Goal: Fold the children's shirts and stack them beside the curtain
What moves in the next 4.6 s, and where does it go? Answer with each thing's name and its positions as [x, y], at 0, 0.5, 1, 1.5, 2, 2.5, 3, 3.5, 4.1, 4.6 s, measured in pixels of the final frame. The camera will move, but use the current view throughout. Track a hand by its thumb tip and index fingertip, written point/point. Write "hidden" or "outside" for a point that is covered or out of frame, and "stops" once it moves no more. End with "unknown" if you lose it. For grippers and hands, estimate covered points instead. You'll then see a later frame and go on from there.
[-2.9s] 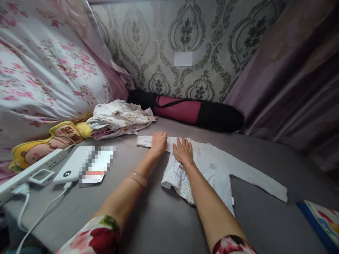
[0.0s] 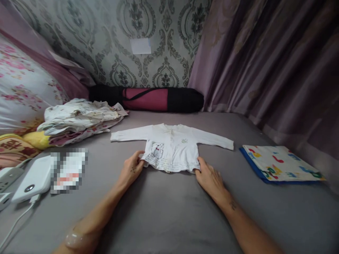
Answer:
left hand: [144, 159]/[146, 154] [137, 162]/[143, 158] [136, 163]/[145, 154] [138, 165]/[149, 160] [139, 165]/[149, 160] [138, 165]/[148, 161] [141, 158]/[144, 158] [139, 161]/[136, 164] [137, 161]/[135, 165] [136, 160]/[133, 163]
right hand: [198, 169]/[197, 160] [206, 171]/[199, 161] [205, 172]/[199, 172] [178, 146]/[179, 138] [178, 149]/[178, 140] [178, 177]/[172, 163] [165, 162]/[164, 167] [151, 142]/[156, 135] [144, 152]/[152, 142] [131, 186]/[135, 171]

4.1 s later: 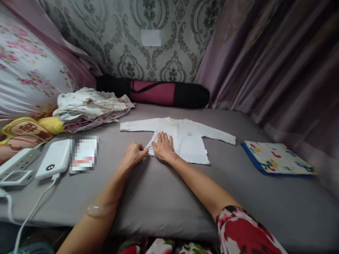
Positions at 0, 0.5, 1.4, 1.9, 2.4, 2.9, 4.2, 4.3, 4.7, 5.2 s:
left hand: [146, 149]/[144, 154] [145, 149]/[143, 152] [177, 163]/[174, 157] [175, 151]/[174, 155] [175, 160]/[178, 162] [174, 154]/[178, 149] [175, 159]/[178, 152] [175, 159]/[179, 153] [176, 159]/[180, 153] [183, 142]/[181, 146]
right hand: [153, 142]/[159, 134] [144, 170]/[145, 158] [181, 150]/[180, 151] [184, 147]/[181, 147] [181, 150]/[176, 151] [178, 156]/[175, 153] [224, 132]/[220, 131] [232, 133]/[229, 131] [232, 136]/[234, 136] [231, 137]/[236, 138]

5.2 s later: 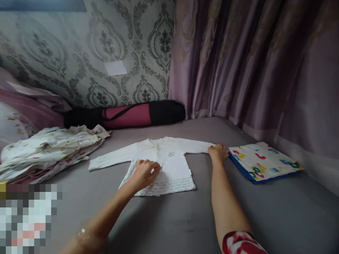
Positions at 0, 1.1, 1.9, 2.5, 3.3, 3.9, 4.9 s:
left hand: [160, 168]/[160, 173] [185, 150]/[182, 140] [172, 139]/[170, 137] [161, 142]/[159, 141] [156, 147]/[156, 139] [151, 150]/[153, 145] [155, 172]/[152, 165]
right hand: [213, 147]/[218, 146] [208, 132]/[210, 133] [190, 130]/[190, 130] [191, 130]/[181, 131] [176, 145]/[175, 139] [175, 148]/[176, 141] [169, 145]/[174, 139]

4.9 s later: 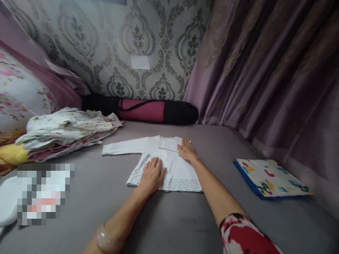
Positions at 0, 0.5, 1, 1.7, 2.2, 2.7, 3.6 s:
left hand: [164, 169]/[161, 161] [162, 169]/[159, 160] [162, 168]/[160, 161] [161, 168]/[160, 161] [161, 168]/[160, 161] [160, 167]/[159, 161] [153, 161]/[154, 155]
right hand: [179, 145]/[183, 140] [171, 144]/[176, 138] [163, 143]/[166, 137] [154, 143]/[156, 137] [161, 142]/[164, 137] [176, 141]/[179, 136] [159, 139]/[158, 136]

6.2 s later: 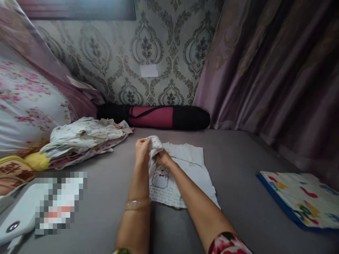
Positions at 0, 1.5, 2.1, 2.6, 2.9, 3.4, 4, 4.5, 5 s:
left hand: [151, 140]/[148, 139] [158, 157]/[161, 147] [171, 152]/[171, 145] [174, 154]/[172, 149] [170, 152]/[167, 148] [166, 151]/[163, 146] [162, 152]/[159, 147] [163, 151]/[159, 147] [159, 166]/[155, 157]
right hand: [156, 153]/[152, 149] [187, 152]/[187, 148] [181, 152]/[181, 144] [179, 155]/[179, 149] [173, 156]/[173, 149] [179, 153]/[182, 147] [188, 152]/[193, 149] [186, 152]/[192, 149] [190, 180]/[193, 167]

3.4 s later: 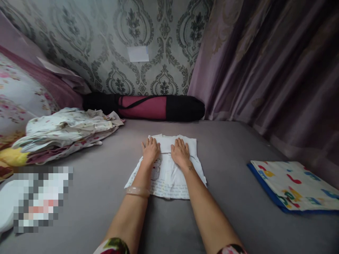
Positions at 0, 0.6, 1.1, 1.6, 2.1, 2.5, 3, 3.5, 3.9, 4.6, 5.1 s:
left hand: [158, 143]/[156, 138] [155, 144]/[151, 139] [156, 143]/[152, 139] [151, 158]/[147, 149] [138, 181]/[135, 163] [164, 185]/[165, 172] [165, 183]/[161, 169] [160, 179]/[156, 167] [158, 179]/[152, 166] [155, 178]/[152, 166] [147, 179]/[152, 168]
right hand: [172, 145]/[175, 138] [181, 144]/[187, 140] [179, 143]/[186, 140] [182, 171]/[186, 158] [185, 220]/[178, 197] [176, 176]/[170, 167] [169, 143]/[174, 137] [164, 141]/[168, 135] [160, 142]/[164, 135] [140, 145]/[145, 138] [145, 155]/[149, 145]

